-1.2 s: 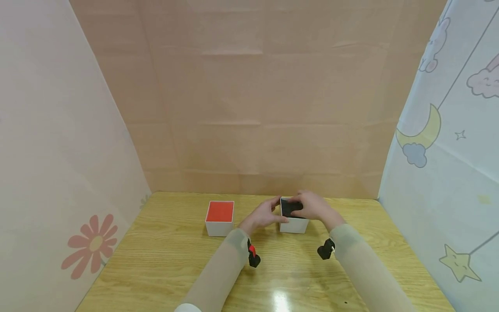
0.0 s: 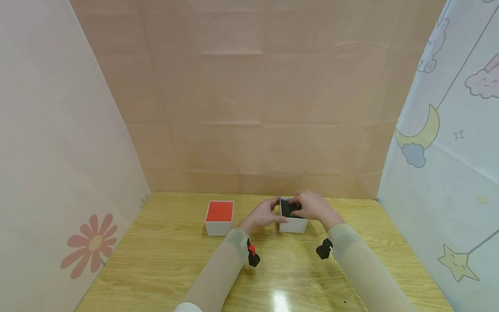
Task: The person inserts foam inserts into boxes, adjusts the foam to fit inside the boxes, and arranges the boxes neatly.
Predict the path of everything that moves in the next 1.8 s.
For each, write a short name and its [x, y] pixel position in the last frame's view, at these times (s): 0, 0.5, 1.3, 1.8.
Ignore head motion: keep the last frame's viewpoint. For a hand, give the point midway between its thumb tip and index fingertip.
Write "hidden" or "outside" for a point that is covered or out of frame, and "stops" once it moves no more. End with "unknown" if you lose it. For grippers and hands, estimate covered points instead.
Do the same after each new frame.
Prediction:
right hand: [294, 213] [294, 212] [303, 204] [315, 210]

